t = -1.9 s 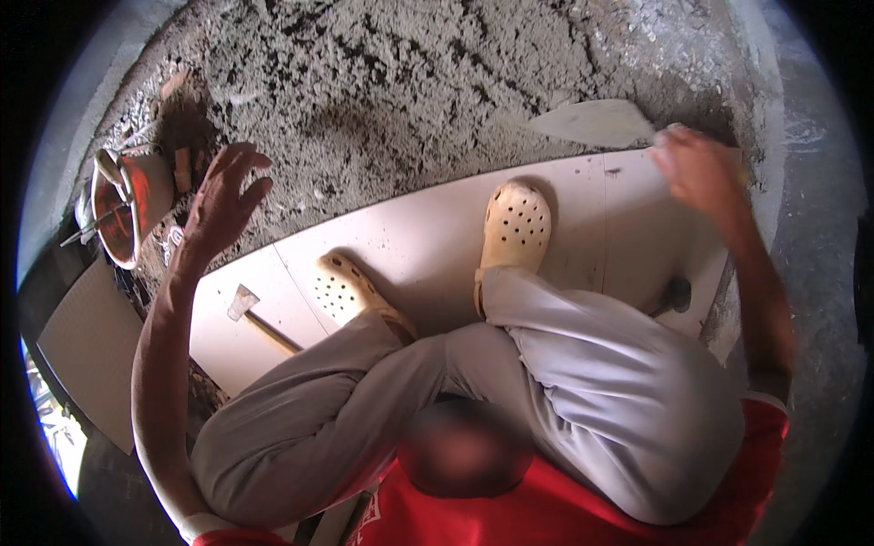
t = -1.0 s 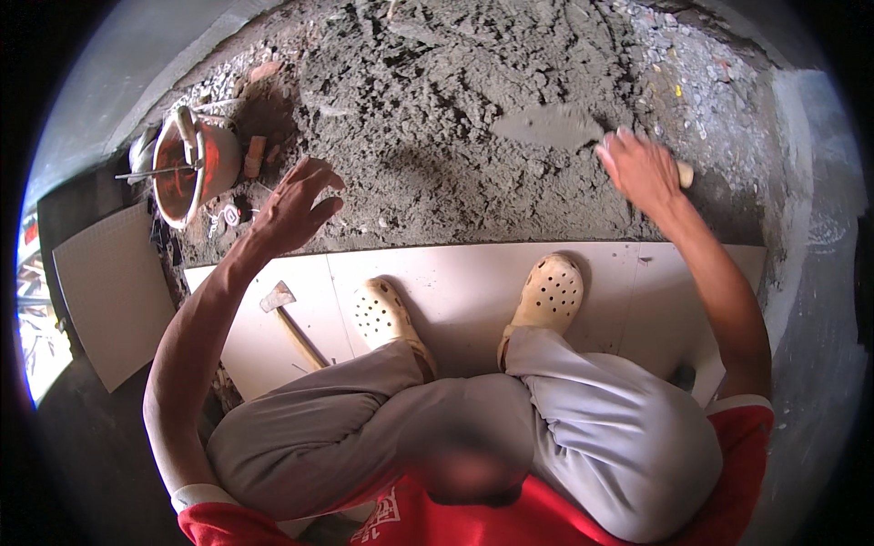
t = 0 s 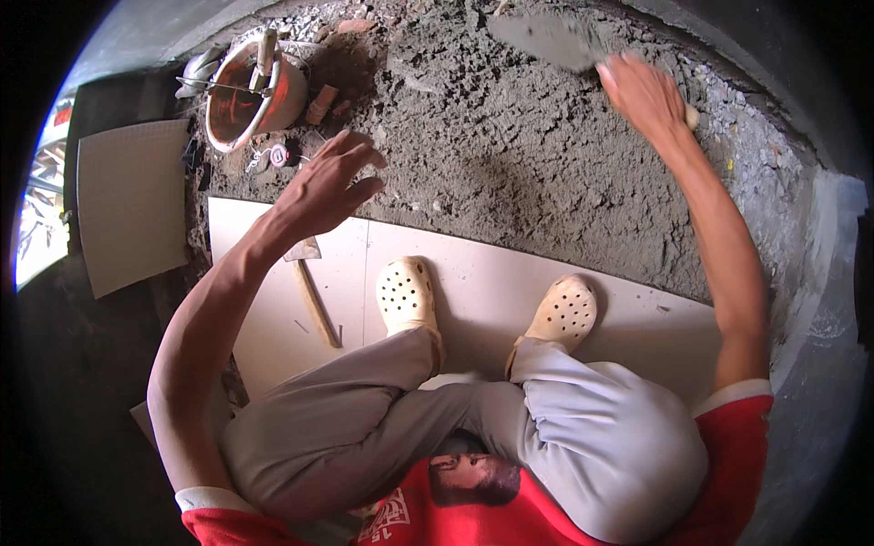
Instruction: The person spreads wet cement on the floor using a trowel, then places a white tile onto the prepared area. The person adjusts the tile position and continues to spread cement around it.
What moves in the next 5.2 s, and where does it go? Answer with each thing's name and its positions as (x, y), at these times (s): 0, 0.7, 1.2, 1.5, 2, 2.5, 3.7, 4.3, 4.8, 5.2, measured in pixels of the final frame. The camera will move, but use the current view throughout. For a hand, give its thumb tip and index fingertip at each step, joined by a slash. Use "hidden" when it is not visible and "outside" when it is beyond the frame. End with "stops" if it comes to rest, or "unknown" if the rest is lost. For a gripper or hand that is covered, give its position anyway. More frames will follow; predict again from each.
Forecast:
steel trowel with wooden handle: (571, 48) (588, 38) (511, 56) (478, 34) (463, 24) (461, 30) (681, 79) (466, 137) (530, 117) (519, 125)
left hand: (376, 186)/(375, 168) (355, 205)/(355, 182) (405, 142)/(405, 129) (377, 136)/(379, 125) (391, 131)/(390, 122) (405, 134)/(407, 126) (396, 136)/(398, 130) (372, 92)/(373, 85) (339, 98)/(342, 91) (379, 95)/(382, 89)
right hand: (604, 69)/(614, 67) (616, 60)/(631, 74) (505, 73)/(501, 93) (487, 45)/(488, 60) (462, 50)/(464, 64) (478, 50)/(486, 56) (700, 101)/(711, 96) (491, 164)/(492, 178) (546, 145)/(539, 158) (533, 151)/(530, 164)

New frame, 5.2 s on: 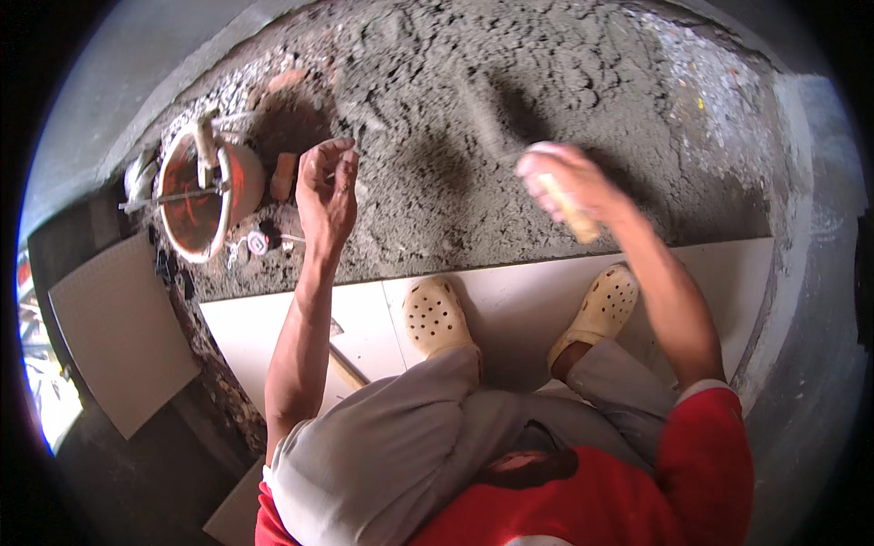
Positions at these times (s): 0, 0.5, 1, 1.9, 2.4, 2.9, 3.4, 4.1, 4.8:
steel trowel with wooden handle: (505, 139) (619, 100) (688, 90) (636, 88) (394, 48) (414, 53) (406, 21) (417, 4) (357, 100)
left hand: (351, 154)/(349, 145) (358, 160)/(354, 153) (368, 159)/(365, 154) (366, 169)/(363, 164) (336, 191)/(333, 187) (323, 203)/(324, 200) (322, 205)/(323, 202) (325, 212)/(325, 207) (343, 197)/(341, 192)
right hand: (530, 163)/(528, 175) (631, 120)/(627, 135) (689, 119)/(701, 112) (631, 127)/(636, 135) (443, 57)/(420, 80) (446, 66)/(455, 72) (427, 18)/(447, 22) outside (375, 98)/(379, 122)

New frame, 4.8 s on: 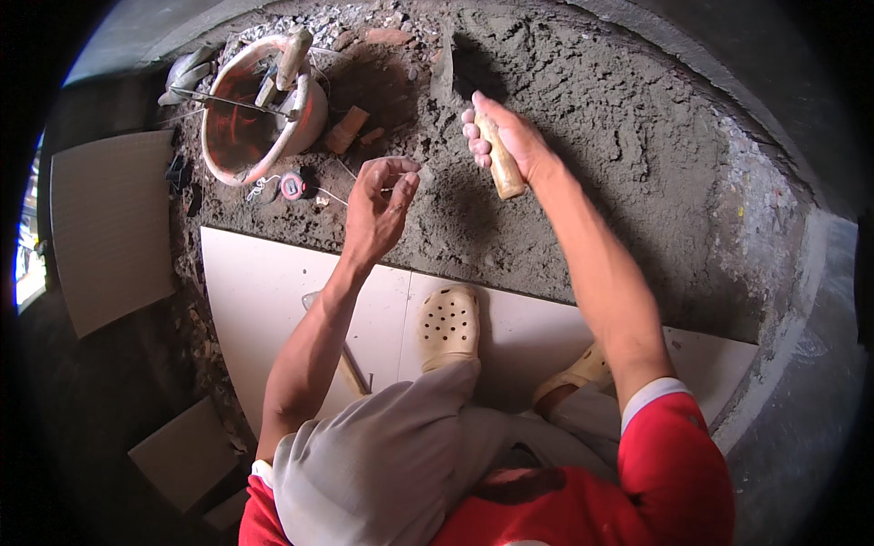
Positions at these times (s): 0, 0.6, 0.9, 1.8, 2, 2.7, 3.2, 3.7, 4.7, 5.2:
steel trowel with wooden handle: (460, 89) (501, 59) (623, 142) (712, 193) (711, 189) (723, 134) (709, 112) (727, 165) (670, 284) (655, 271)
right hand: (480, 95)/(471, 118) (512, 73)/(500, 91) (619, 160)/(600, 172) (719, 229)/(728, 221) (729, 221)/(737, 210) (738, 154)/(741, 167) (736, 132)/(739, 136) (741, 186)/(746, 201) (673, 323)/(684, 312) (664, 309)/(673, 300)

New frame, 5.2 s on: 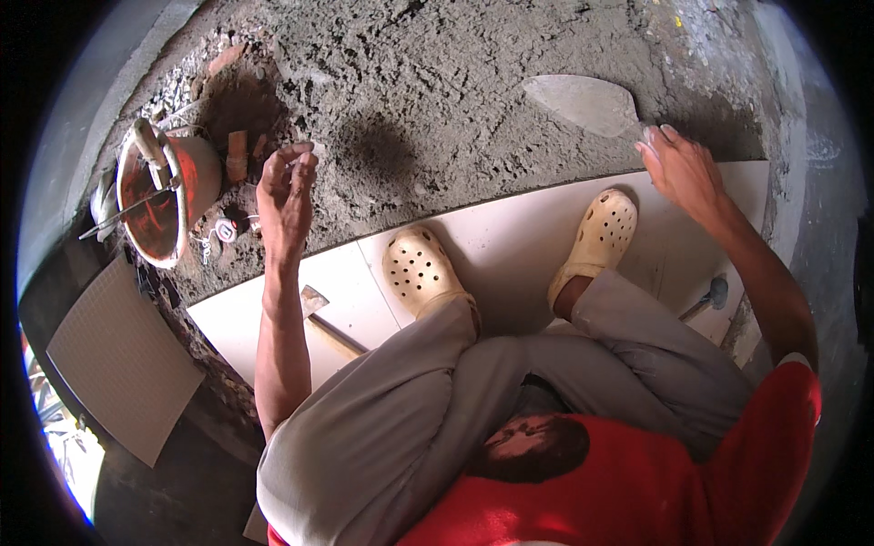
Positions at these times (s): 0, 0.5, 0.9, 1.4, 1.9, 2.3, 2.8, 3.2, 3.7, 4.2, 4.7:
steel trowel with wooden handle: (610, 115) (624, 85) (599, 73) (655, 56) (672, 111) (680, 171) (606, 126) (649, 106) (773, 113) (719, 73) (734, 245)
left hand: (307, 155)/(311, 148) (306, 167)/(309, 161) (318, 156)/(318, 149) (311, 164)/(313, 160) (313, 160)/(316, 154) (320, 155)/(321, 146) (325, 160)/(319, 153) (322, 164)/(319, 159) (328, 160)/(327, 157) (350, 220)/(353, 202) outside/(416, 539)
right hand: (642, 151)/(649, 138) (654, 117)/(661, 109) (631, 106)/(641, 99) (671, 87)/(678, 92) (688, 124)/(693, 144) (698, 194)/(689, 216) (609, 157)/(606, 169) (666, 137)/(670, 142) (763, 104)/(784, 112) (722, 113)/(729, 110) (723, 313)/(728, 312)

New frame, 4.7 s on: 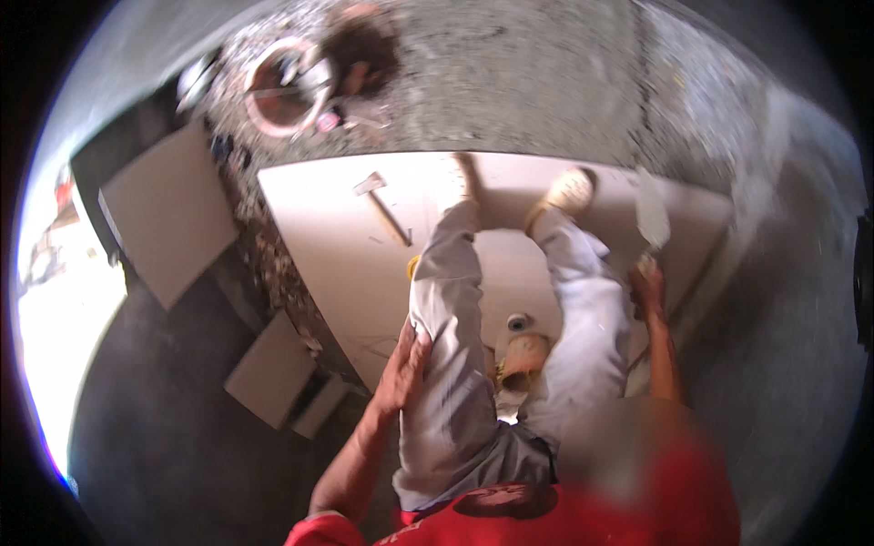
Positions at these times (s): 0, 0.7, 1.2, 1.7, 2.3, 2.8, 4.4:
steel trowel with wooden handle: (653, 229) (562, 344) (536, 363) (455, 406) (440, 409) (463, 400) (576, 362)
bucket filled with wet cement: hidden hidden (475, 380) (475, 380) (475, 380) (473, 379) (569, 309)
left hand: (423, 339)/(419, 313) (398, 361)/(386, 315) (379, 306)/(364, 286) (409, 313)/(386, 290) (455, 308)/(436, 281) (531, 303)/(514, 273) (381, 327)/(374, 321)
right hand: (633, 267)/(639, 270) (521, 362)/(525, 361) (504, 375)/(506, 374) (438, 392)/(440, 393) (432, 397)/(426, 396) (457, 392)/(453, 389) (563, 349)/(560, 346)

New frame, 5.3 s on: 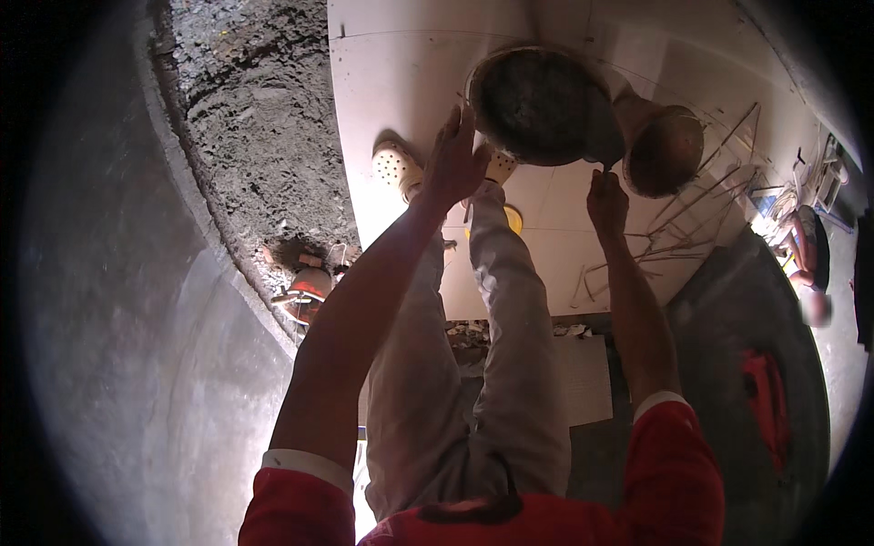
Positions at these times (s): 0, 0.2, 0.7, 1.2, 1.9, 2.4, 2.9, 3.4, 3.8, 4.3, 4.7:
steel trowel with wooden handle: (604, 143) (584, 139) (581, 139) (542, 98) (217, 129) (227, 170) (259, 210) (235, 171) (225, 152) (244, 197) (225, 147)
left hand: (483, 150)/(462, 115) (486, 122)/(460, 91) (468, 139)/(446, 108) (349, 166)/(340, 148) (320, 197)/(312, 192) (335, 232)/(325, 234) (350, 229)/(338, 235) stops
right hand: (596, 173)/(602, 178) (565, 151)/(571, 157) (587, 159)/(581, 159) (551, 150)/(553, 151) (228, 130)/(214, 128) (241, 161)/(235, 152) (266, 205)/(277, 200) (236, 166)/(236, 154) (232, 153)/(238, 140) (246, 185)/(249, 178) (232, 141)/(236, 131)

